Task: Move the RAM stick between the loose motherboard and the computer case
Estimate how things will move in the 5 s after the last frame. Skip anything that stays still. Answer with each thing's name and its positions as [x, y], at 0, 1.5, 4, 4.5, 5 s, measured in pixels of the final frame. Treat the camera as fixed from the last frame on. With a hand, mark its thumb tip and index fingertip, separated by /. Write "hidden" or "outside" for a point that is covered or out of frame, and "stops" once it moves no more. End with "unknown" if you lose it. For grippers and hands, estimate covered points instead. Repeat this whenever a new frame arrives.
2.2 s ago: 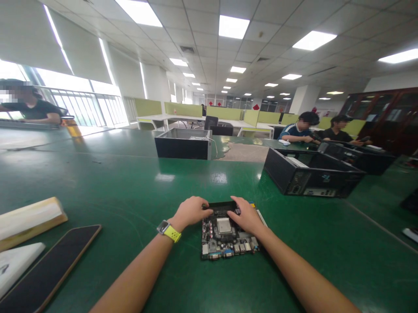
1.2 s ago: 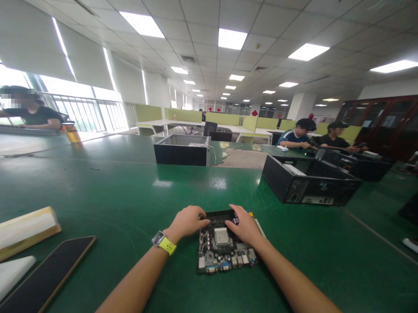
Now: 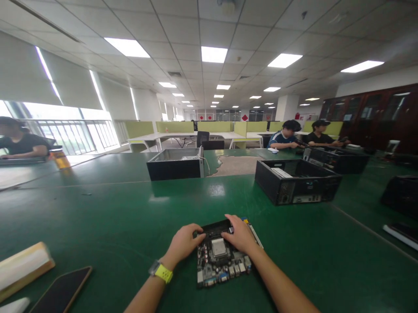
loose motherboard: [223, 253] [224, 245] [155, 204] [160, 203] [157, 203]
black computer case with blue fan: [297, 182] [298, 182] [244, 230] [244, 230] [246, 222]
left hand: [204, 235]/[203, 233] [240, 275]/[239, 265] [229, 205]/[230, 205] [160, 201]/[153, 201] [161, 205]/[157, 211]
right hand: [225, 234]/[226, 215] [272, 176]/[279, 173] [245, 213]/[246, 212] unknown

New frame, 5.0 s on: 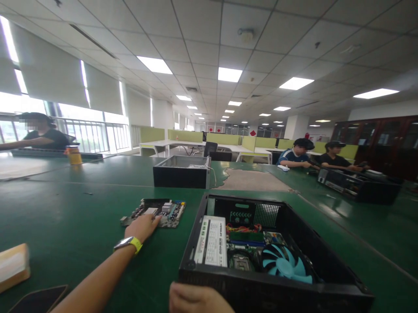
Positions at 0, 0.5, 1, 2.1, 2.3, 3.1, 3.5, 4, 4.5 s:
loose motherboard: [157, 213] [156, 215] [199, 253] [235, 289] stops
black computer case with blue fan: [261, 254] [307, 225] [328, 219] stops
left hand: [161, 216]/[155, 223] [161, 221]/[156, 226] [210, 271]/[204, 278] [208, 267]/[210, 259] [209, 265]/[210, 255] [209, 263]/[211, 251] [210, 262]/[212, 248] stops
right hand: [184, 310]/[180, 291] [252, 237]/[245, 229] [282, 234]/[276, 227] [247, 255]/[245, 250] [247, 255]/[244, 249] [250, 249]/[246, 244] stops

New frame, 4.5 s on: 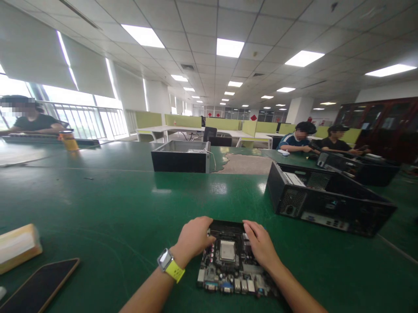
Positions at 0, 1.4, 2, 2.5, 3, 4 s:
loose motherboard: [234, 259] [234, 260] [238, 257] [205, 225] [143, 202] [142, 201]
black computer case with blue fan: [326, 198] [326, 198] [326, 198] [325, 197] [334, 194] [314, 197]
green RAM stick with white label: hidden hidden [199, 283] [171, 252] hidden hidden
green RAM stick: [227, 224] [226, 224] [226, 224] [196, 204] [133, 190] [134, 189]
left hand: [211, 237]/[212, 223] [211, 238]/[212, 226] [263, 302]/[253, 279] [217, 243]/[216, 234] [154, 206]/[155, 203] [156, 205]/[155, 200]
right hand: [246, 226]/[242, 222] [245, 228]/[243, 221] [258, 209]/[261, 201] [279, 182]/[292, 182] [284, 192]/[297, 185] [278, 189]/[287, 185]

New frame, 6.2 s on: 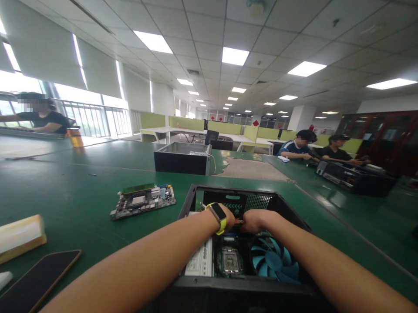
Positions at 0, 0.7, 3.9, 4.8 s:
loose motherboard: [144, 202] [144, 202] [146, 200] [188, 228]
black computer case with blue fan: [243, 250] [243, 250] [251, 245] [312, 198]
green RAM stick: [138, 189] [138, 189] [139, 187] [180, 205]
left hand: [221, 234]/[225, 230] [224, 233]/[227, 229] [150, 204]/[146, 204] unknown
right hand: [243, 232]/[249, 232] [233, 226]/[248, 230] [193, 274]/[189, 266] [275, 216]/[272, 206]

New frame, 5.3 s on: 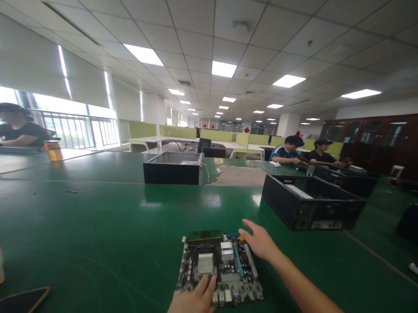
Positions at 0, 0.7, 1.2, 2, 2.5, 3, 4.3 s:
green RAM stick: [205, 235] [211, 236] [212, 239] [212, 239] [215, 238] [210, 238] [210, 239]
left hand: [206, 312]/[216, 278] [193, 239]/[195, 235] [193, 237]/[194, 240] [197, 237]/[196, 230] [209, 246]/[207, 233] [194, 245]/[195, 234] [193, 239]/[196, 241]
right hand: [243, 230]/[245, 219] [231, 249]/[230, 233] [231, 250]/[228, 235] [230, 249]/[228, 234] [231, 250]/[229, 230] [229, 250]/[225, 232] [230, 249]/[225, 232]

